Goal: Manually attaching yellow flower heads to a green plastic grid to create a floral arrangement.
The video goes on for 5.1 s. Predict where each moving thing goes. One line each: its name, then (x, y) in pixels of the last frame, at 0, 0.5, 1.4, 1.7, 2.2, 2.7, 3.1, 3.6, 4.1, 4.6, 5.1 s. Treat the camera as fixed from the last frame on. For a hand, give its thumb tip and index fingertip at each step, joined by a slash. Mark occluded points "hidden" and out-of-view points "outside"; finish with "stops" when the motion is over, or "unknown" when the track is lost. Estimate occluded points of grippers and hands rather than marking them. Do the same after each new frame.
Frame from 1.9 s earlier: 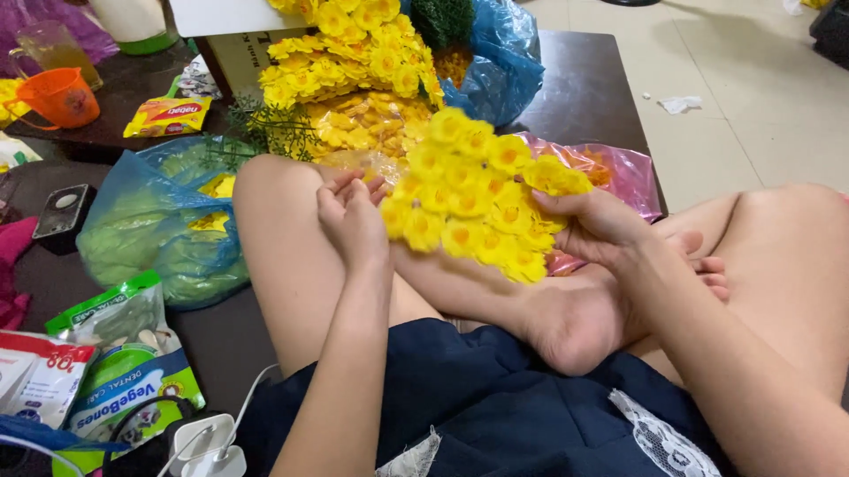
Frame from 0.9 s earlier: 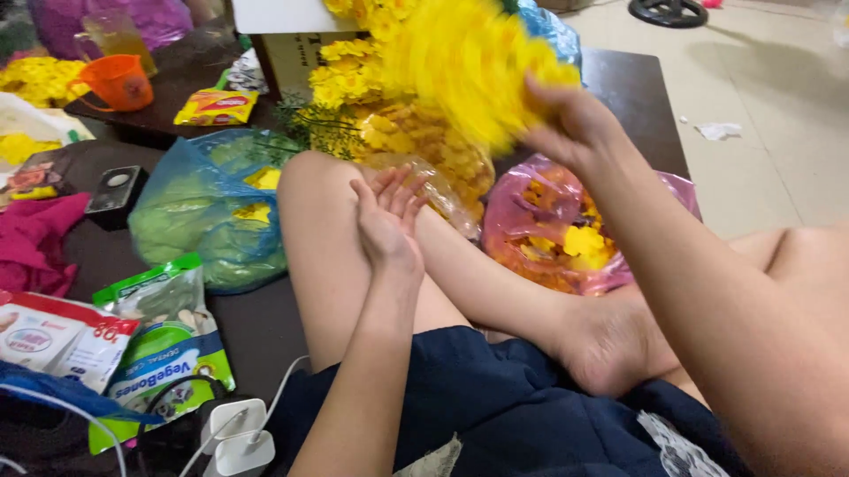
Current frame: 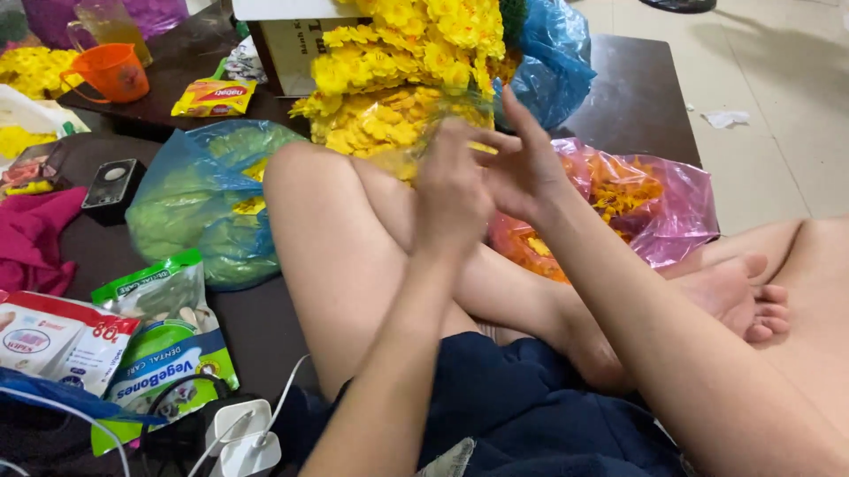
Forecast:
green plastic stem grid: hidden (596, 182) (677, 198) (831, 162) (751, 241) (636, 319) (645, 322) stops
green plastic stem grid: hidden (546, 172) (590, 228) (533, 179) (375, 124) (369, 133) stops
left hand: (471, 162)/(486, 135) (533, 164)/(531, 164) (584, 200)/(568, 209) (508, 162)/(514, 175) (363, 118)/(366, 112) (529, 173)/(557, 149) (541, 228)/(552, 181) (531, 264)/(528, 179) (555, 219)/(557, 217) (553, 237)/(561, 217) (551, 234)/(559, 218)
right hand: (507, 98)/(461, 130) (597, 183)/(592, 191) (705, 182)/(699, 186) (800, 209)/(816, 206) (746, 197)/(732, 197) (640, 275)/(648, 277) (634, 219)/(625, 210) (630, 210)/(622, 200) (635, 205)/(641, 196) (645, 208)/(651, 193) (617, 230)/(615, 218)

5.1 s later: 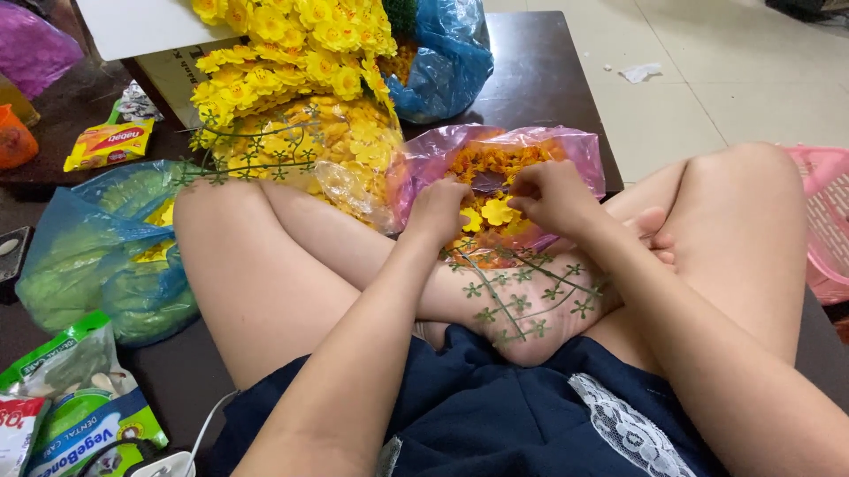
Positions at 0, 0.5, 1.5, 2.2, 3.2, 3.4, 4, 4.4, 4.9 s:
yellow flower head: (471, 219) (473, 220) (475, 185) (487, 196) (502, 189) (521, 174) (531, 173) (526, 178) (517, 190)
yellow fabric petal layer: hidden hidden hidden hidden hidden hidden (480, 188) (456, 183) (474, 188)
left hand: (463, 219)/(469, 203) (465, 221)/(470, 215) (474, 184)/(477, 179) (485, 195)/(486, 189) (485, 195)/(494, 191) (465, 193)/(472, 184) (482, 186)/(480, 178) (470, 167)/(467, 183) (474, 183)/(475, 184)
right hand: (516, 204)/(513, 194) (503, 206)/(498, 192) (505, 193)/(507, 183) (503, 200)/(506, 188) (513, 190)/(522, 181) (519, 179)/(541, 161) (528, 171)/(530, 163) (525, 178)/(527, 170) (509, 190)/(515, 184)

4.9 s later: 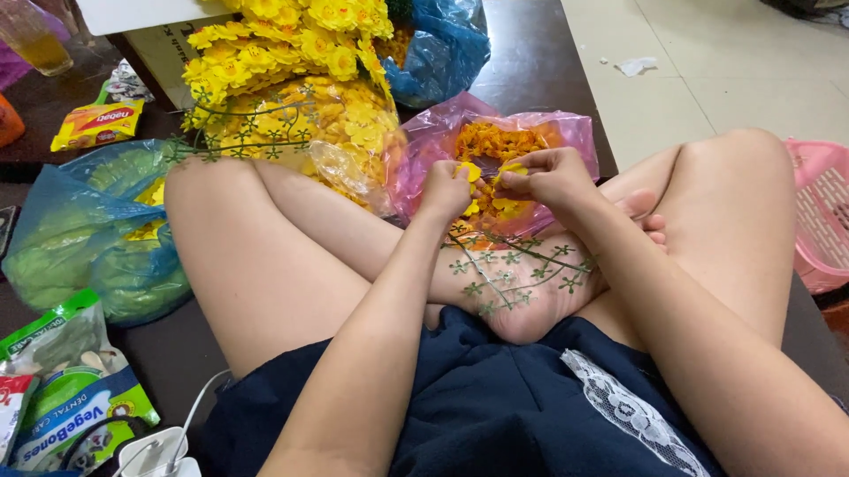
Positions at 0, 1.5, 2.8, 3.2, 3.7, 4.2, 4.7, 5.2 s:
yellow flower head: (513, 171) (523, 173) (475, 171) (479, 171) (488, 168) (498, 171) (535, 157) (508, 171)
yellow fabric petal layer: (468, 172) (489, 185) (471, 172) hidden hidden hidden hidden hidden
left hand: (469, 167)/(470, 169) (480, 174)/(471, 172) (468, 164)/(462, 160) (468, 164)/(466, 160) (480, 165)/(482, 160) (479, 176)/(492, 159) (495, 226)/(507, 208) (486, 189)/(479, 177)
right hand: (505, 173)/(510, 168) (497, 190)/(520, 171) (490, 181)/(486, 164) (488, 184)/(492, 169) (487, 190)/(491, 173) (481, 186)/(493, 146) (519, 160)/(524, 152) (497, 193)/(505, 163)

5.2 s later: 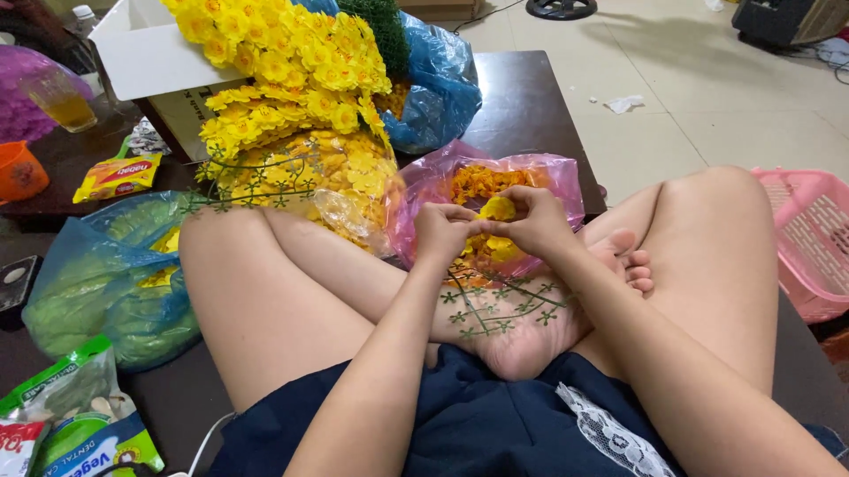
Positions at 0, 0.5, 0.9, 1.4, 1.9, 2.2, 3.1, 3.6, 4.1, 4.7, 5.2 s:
green plastic stem grid: (504, 298) (504, 298) (504, 298) (504, 298) (504, 298) (504, 298) (504, 298) (504, 298) (504, 298) (504, 298) (515, 333)
yellow flower head: (499, 209) (529, 193) (512, 191) (518, 193) (516, 191) (495, 197) (483, 206) (488, 214) (479, 216) (511, 193) (513, 191)
yellow fabric petal layer: hidden (500, 213) (486, 210) (490, 213) (483, 214) (466, 204) hidden hidden hidden hidden hidden
left hand: (480, 226)/(473, 215) (487, 216)/(483, 218) (473, 204)/(475, 211) (484, 210)/(476, 211) (484, 208)/(476, 207) (455, 197)/(451, 201) (472, 200)/(474, 197) (478, 206)/(479, 208) (463, 189)/(474, 209) (490, 232)/(476, 235) (506, 268)/(496, 269)
right hand: (489, 230)/(496, 202) (509, 202)/(529, 189) (490, 209)/(509, 185) (492, 213)/(512, 187) (493, 200)/(508, 186) (480, 207)/(486, 188) (479, 223)/(488, 205) (482, 227)/(496, 208) (477, 211)/(504, 167) (496, 199)/(514, 183) (504, 200)/(520, 186)

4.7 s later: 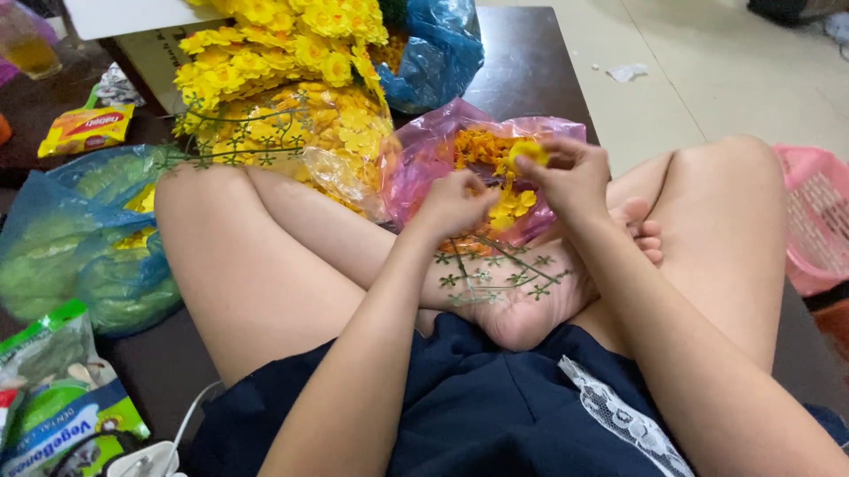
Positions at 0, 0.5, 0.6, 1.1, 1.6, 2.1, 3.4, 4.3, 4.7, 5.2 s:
green plastic stem grid: (499, 266) (526, 306) (514, 291) (511, 262) (506, 263) (507, 265) (510, 264) (510, 264) (510, 262) (508, 271)
yellow flower head: (527, 156) (534, 150) (531, 155) (499, 185) (493, 189) (490, 191) (487, 200) (486, 206) (491, 204) (530, 206)
left hand: (501, 197)/(485, 201) (515, 237)/(504, 237) (507, 233)/(505, 227) (480, 196)/(475, 182) (483, 207)/(484, 190) (478, 203)/(478, 191) (470, 207)/(475, 192) (473, 212)/(473, 202) (474, 209)/(474, 195) (501, 209)/(504, 191)
right hand: (511, 161)/(530, 146) (519, 163)/(536, 149) (519, 164)/(534, 153) (499, 191)/(504, 179) (495, 193)/(505, 190) (494, 194)/(505, 185) (487, 208)/(500, 193) (486, 212)/(493, 200) (486, 210)/(497, 196) (510, 164)/(525, 153)

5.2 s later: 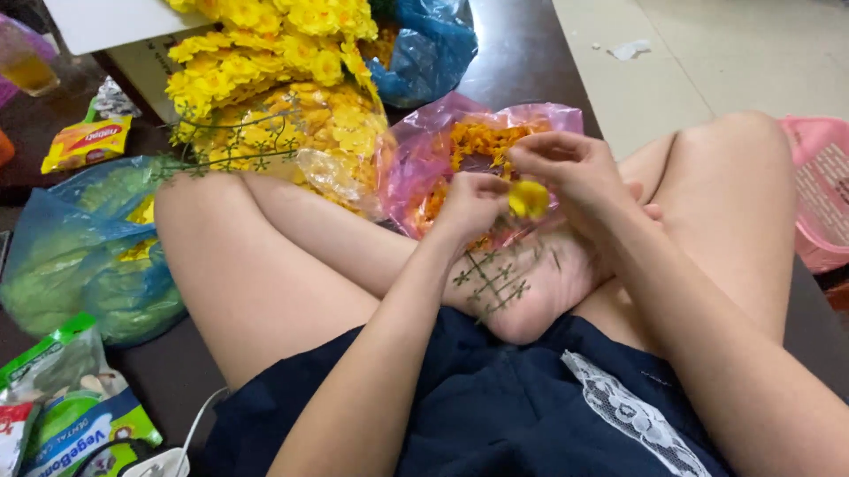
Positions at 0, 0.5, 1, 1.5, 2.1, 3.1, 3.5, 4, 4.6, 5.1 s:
green plastic stem grid: (511, 265) (530, 307) stops
yellow flower head: (528, 199) (564, 266) stops
yellow fabric petal layer: hidden hidden (469, 209) (468, 205) (470, 191) (474, 187) (478, 183) (481, 178) stops
left hand: (502, 204)/(505, 185) (475, 193)/(482, 187) (450, 188)/(443, 184) (466, 207)/(461, 197) (462, 184)/(461, 181) (464, 179)/(463, 176) (471, 173)/(469, 183) (473, 167)/(475, 182) stops
right hand: (507, 157)/(522, 145) (524, 172)/(513, 169) (513, 168)/(509, 173) (503, 153)/(500, 144) (501, 182)/(500, 178) (493, 182)/(493, 177) (486, 184)/(492, 171) stops

